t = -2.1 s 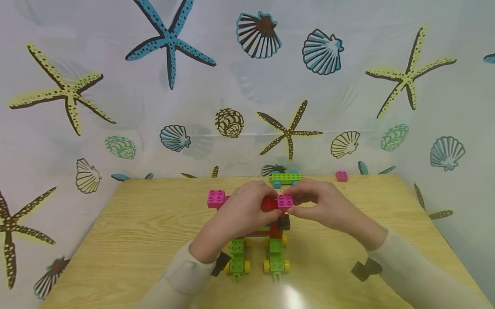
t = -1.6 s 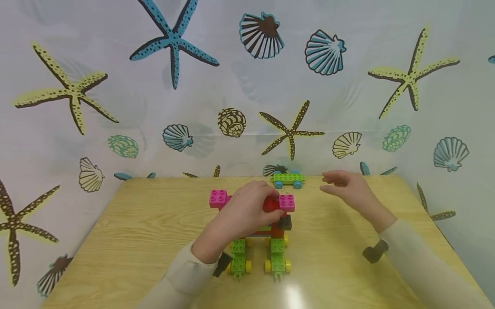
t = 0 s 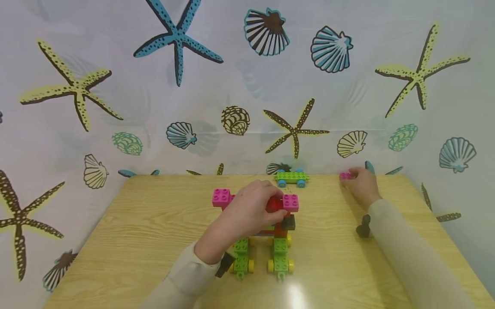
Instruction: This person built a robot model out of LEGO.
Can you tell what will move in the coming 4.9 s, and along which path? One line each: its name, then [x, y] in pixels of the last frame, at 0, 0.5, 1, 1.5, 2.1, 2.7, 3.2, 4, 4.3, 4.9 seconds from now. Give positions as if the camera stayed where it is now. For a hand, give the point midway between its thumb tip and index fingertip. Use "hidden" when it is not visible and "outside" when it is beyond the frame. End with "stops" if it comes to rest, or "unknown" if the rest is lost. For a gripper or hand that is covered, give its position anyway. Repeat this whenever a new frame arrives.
pink square LEGO brick: [345, 176] [341, 180] [333, 175] [316, 183] [303, 188] [299, 194] stops
right hand: [323, 174] [321, 177] [311, 172] [293, 181] [280, 187] [278, 191] [277, 193] [278, 195] [275, 196] [273, 199]

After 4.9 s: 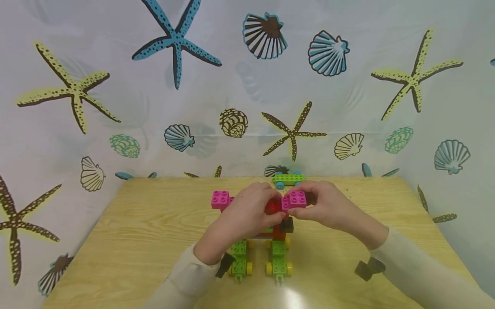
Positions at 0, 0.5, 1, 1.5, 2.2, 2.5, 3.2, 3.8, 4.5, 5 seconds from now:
multicolored LEGO robot model: [260, 233] [264, 227] [273, 225] [273, 224] [263, 224] [244, 223] [191, 216] [187, 216] stops
pink square LEGO brick: [297, 198] [303, 197] [313, 196] [313, 196] [301, 195] [279, 194] [219, 185] [215, 183] stops
red square LEGO brick: hidden [256, 193] [256, 193] [256, 193] [256, 193] [256, 193] [256, 193] [256, 196] [262, 199] [269, 198]
left hand: [268, 205] [253, 186] [235, 196] [236, 200] [227, 200] [209, 197] [160, 192] stops
right hand: [271, 201] [274, 200] [283, 199] [284, 199] [287, 197] [288, 192] [260, 188] [245, 187] [246, 194] [251, 193]

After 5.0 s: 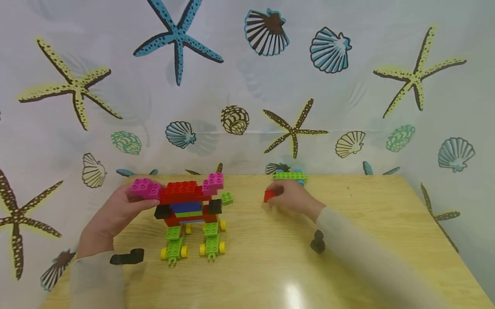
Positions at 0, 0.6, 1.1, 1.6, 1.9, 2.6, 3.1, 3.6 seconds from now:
multicolored LEGO robot model: [188, 213] [217, 214] [249, 217] [257, 218] stops
pink square LEGO brick: [216, 180] [248, 183] [286, 189] [290, 198] stops
red square LEGO brick: [270, 196] [263, 156] [252, 171] [257, 186] stops
left hand: [159, 188] [188, 190] [218, 193] [225, 195] stops
right hand: [252, 191] [247, 157] [238, 170] [241, 185] [241, 187] [241, 190] [244, 186] [244, 186]

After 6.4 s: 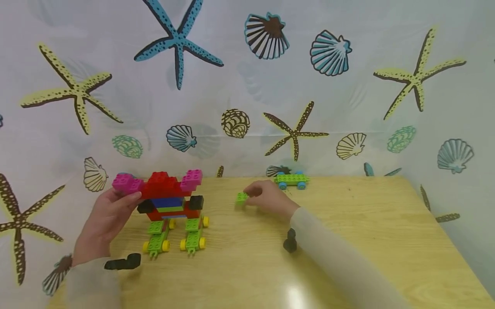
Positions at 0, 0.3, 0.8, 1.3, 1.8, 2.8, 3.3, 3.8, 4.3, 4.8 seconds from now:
multicolored LEGO robot model: [169, 209] [188, 209] [230, 210] [273, 213] [288, 215] stops
pink square LEGO brick: [194, 176] [215, 176] [262, 180] [311, 183] [328, 190] stops
red square LEGO brick: [160, 177] [182, 177] [226, 179] [274, 181] [291, 185] [290, 189] stops
lime green square LEGO brick: [242, 198] [260, 192] [289, 171] [299, 158] [295, 173] [292, 177] stops
left hand: [141, 183] [161, 183] [201, 185] [242, 189] [257, 190] stops
right hand: [232, 192] [249, 186] [273, 169] [282, 158] [280, 170] [277, 174] [273, 173] [272, 176] stops

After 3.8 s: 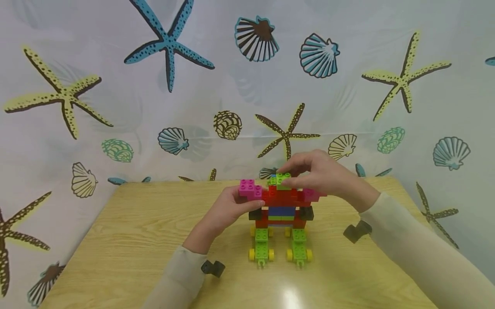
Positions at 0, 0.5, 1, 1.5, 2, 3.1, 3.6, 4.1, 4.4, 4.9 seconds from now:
multicolored LEGO robot model: [282, 216] [281, 217] [281, 216] [277, 215] [257, 210] [251, 210] stops
pink square LEGO brick: [319, 194] [318, 195] [318, 193] [314, 184] [291, 178] [284, 178] stops
red square LEGO brick: [284, 192] [284, 193] [284, 192] [279, 192] [257, 186] [250, 186] stops
lime green square LEGO brick: [284, 180] [284, 182] [284, 181] [279, 180] [257, 174] [250, 174] stops
green LEGO car base with blue wheels: [273, 181] [273, 181] [273, 181] [273, 181] [273, 181] [284, 184] [288, 187] [290, 189] [291, 190] [294, 188]
left hand: [250, 192] [250, 192] [250, 192] [246, 191] [227, 186] [203, 178] stops
right hand: [265, 178] [265, 179] [264, 178] [276, 163] [278, 164] [276, 179] [277, 184] [278, 187] [275, 187] [279, 186]

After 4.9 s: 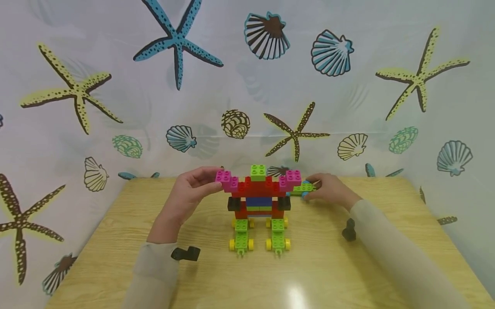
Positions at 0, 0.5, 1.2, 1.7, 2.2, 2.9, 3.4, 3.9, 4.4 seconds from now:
green LEGO car base with blue wheels: [302, 188] [307, 171] [280, 150] [257, 162] [256, 166] stops
left hand: [213, 175] [213, 175] [214, 175] [214, 175] [223, 166] [229, 169] [230, 169] [218, 189] [222, 197]
right hand: [286, 184] [297, 168] [275, 149] [257, 160] [256, 164] [256, 166] [256, 167] [277, 185] [269, 199]

